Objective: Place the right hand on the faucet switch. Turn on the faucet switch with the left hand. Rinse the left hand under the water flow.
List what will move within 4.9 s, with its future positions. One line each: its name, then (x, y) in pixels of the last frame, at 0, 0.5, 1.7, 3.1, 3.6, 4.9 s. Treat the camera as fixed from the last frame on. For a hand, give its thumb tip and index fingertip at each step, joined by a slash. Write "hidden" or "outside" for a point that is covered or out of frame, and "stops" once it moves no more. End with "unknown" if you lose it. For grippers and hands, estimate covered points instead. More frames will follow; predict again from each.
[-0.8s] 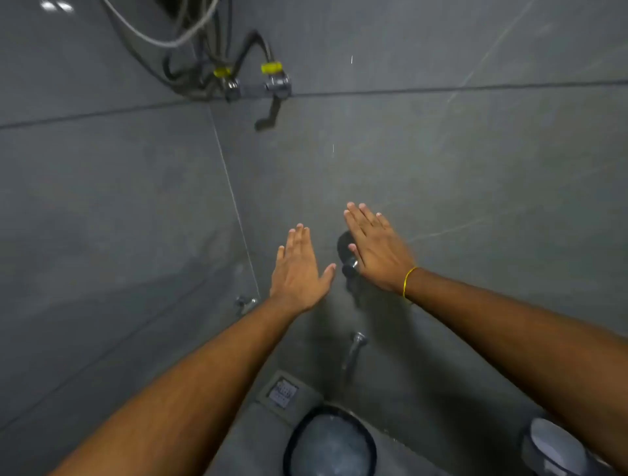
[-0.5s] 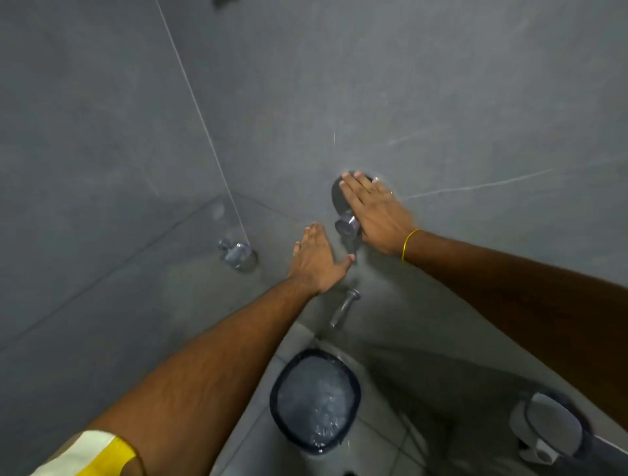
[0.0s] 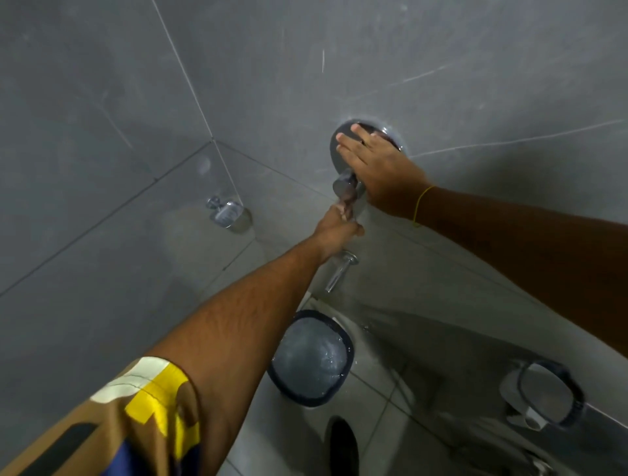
left hand: (363, 232)/(353, 216) (348, 231)/(343, 223) (357, 221)/(343, 212) (337, 262)/(313, 210) (332, 263)/(312, 211) (299, 268)/(272, 221)
right hand: (363, 170)/(345, 146) (373, 175)/(345, 147) (369, 169)/(346, 144) (356, 163)/(335, 139) (360, 196)/(338, 144) (367, 168)/(366, 159)

